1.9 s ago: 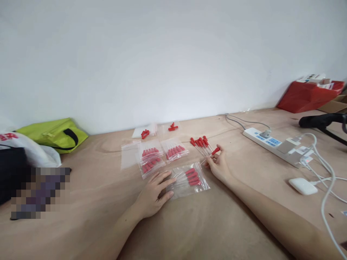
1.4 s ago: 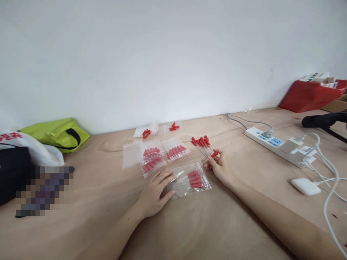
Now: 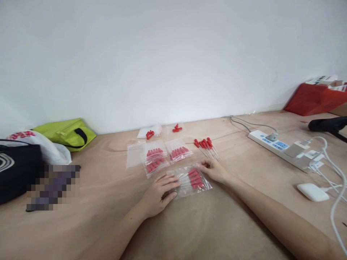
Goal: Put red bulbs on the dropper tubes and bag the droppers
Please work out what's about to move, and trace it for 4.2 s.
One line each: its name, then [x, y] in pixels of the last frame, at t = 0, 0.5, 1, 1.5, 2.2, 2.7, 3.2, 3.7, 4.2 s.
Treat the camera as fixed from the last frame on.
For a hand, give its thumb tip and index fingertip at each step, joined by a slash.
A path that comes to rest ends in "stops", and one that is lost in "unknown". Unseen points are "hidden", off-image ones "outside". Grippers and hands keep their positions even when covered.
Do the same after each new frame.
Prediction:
clear zip bag of droppers: [190, 181] [201, 165] [183, 152] stops
clear zip bag: [136, 155] [136, 155] [136, 153] [140, 144] [188, 184] stops
dropper with red bulb: hidden hidden hidden hidden [215, 150] [215, 145] [213, 157] [205, 164] [194, 178]
left hand: [174, 193]/[181, 185] [151, 167]/[152, 166] [135, 157]/[134, 158] [133, 148]/[137, 145] [179, 191]/[184, 185] [179, 191]/[186, 186] [176, 193]/[182, 189] [178, 200]/[182, 177] [180, 201]/[185, 180]
right hand: [198, 165]/[201, 170] [211, 152]/[210, 154] [190, 145]/[194, 146] [196, 160]/[199, 161] [215, 147]/[214, 146] [211, 144]/[214, 142] [211, 157]/[217, 145] [206, 162]/[207, 159] [199, 178]/[200, 175]

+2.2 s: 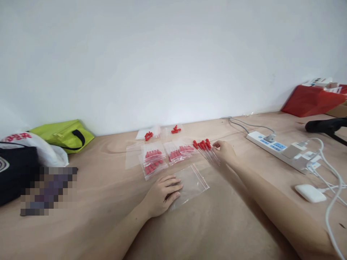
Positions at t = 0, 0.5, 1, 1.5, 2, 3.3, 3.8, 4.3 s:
clear zip bag: [187, 186] [188, 185] [188, 185] [187, 185] [187, 185] [186, 183] [192, 182] [192, 181]
dropper with red bulb: [214, 151] [214, 146] [212, 158] [204, 166] [193, 180] [190, 181] [193, 181] [193, 181]
left hand: [178, 193]/[183, 187] [178, 193]/[184, 187] [174, 195]/[181, 191] [177, 202]/[181, 178] [178, 203]/[184, 182] [180, 201]/[189, 189] [177, 195]/[181, 184] [177, 195]/[182, 184]
right hand: [214, 148]/[213, 148] [210, 145]/[213, 143] [210, 158]/[216, 146] [205, 164]/[206, 161] [197, 180]/[199, 177] [198, 187]/[197, 177] [210, 172]/[210, 173] [211, 152]/[212, 148]

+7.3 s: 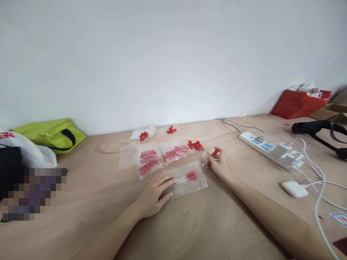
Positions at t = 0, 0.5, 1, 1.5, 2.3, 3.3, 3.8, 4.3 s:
dropper with red bulb: [210, 157] [201, 164] [190, 174] [185, 173] [185, 173] hidden hidden hidden
dropper with red bulb: hidden hidden hidden hidden [205, 145] [208, 161] [202, 165] [189, 176]
right hand: [208, 155]/[214, 148] [206, 158]/[207, 156] [197, 174]/[194, 171] [202, 158]/[202, 156] [204, 136]/[204, 139] [216, 153]/[215, 152] [208, 157]/[210, 157] [195, 172]/[191, 173]

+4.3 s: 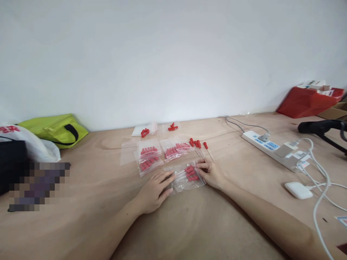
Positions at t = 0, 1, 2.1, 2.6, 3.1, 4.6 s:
clear zip bag: [185, 177] [186, 176] [186, 176] [183, 174] [183, 175] [162, 142]
dropper with red bulb: [208, 150] [213, 156] [207, 163] [198, 168] [186, 177] hidden
left hand: [171, 190]/[178, 177] [169, 190]/[178, 181] [170, 190]/[179, 183] [169, 188]/[177, 178] [169, 187]/[177, 178] [167, 142]/[168, 138]
right hand: [195, 169]/[191, 171] [214, 152]/[218, 144] [207, 160]/[212, 154] [207, 161]/[210, 161] [195, 171]/[193, 175] [195, 161]/[196, 162]

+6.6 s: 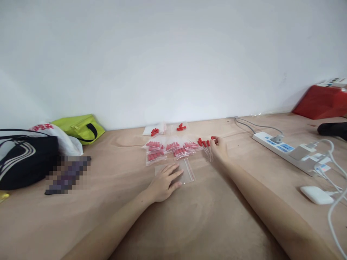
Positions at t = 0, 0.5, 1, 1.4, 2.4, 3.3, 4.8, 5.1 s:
clear zip bag: [175, 173] [174, 173] [175, 174] [174, 173] [183, 170] [182, 168] [187, 172] [186, 171]
dropper with red bulb: [207, 152] [205, 155] [201, 159] [190, 172] [192, 168] [188, 173] [190, 177] [190, 177]
dropper with red bulb: hidden hidden hidden hidden hidden [209, 149] [212, 157] [200, 164]
left hand: [180, 182]/[183, 170] [180, 183]/[183, 172] [179, 180]/[183, 171] [179, 179]/[184, 169] [175, 178]/[179, 173] [173, 177]/[178, 173] [177, 183]/[180, 175] [177, 183]/[180, 170]

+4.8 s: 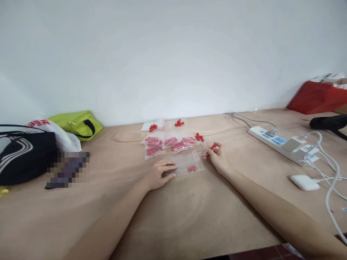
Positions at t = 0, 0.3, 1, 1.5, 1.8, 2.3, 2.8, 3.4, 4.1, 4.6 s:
dropper with red bulb: [208, 150] [197, 157] [186, 167] hidden hidden hidden hidden hidden hidden hidden
dropper with red bulb: [204, 143] [204, 143] [205, 142] [209, 145] [207, 150] [188, 163] [184, 162] hidden hidden hidden
dropper with red bulb: hidden hidden hidden hidden hidden [201, 141] [201, 141] [209, 143] [194, 154] [213, 145]
right hand: [207, 148]/[213, 144] [198, 158]/[201, 156] [203, 143]/[204, 143] [209, 142]/[213, 134] [206, 147]/[212, 142] [193, 161]/[194, 161] [200, 142]/[202, 140] [205, 144]/[215, 133] [198, 149]/[198, 149] [221, 141]/[220, 140]

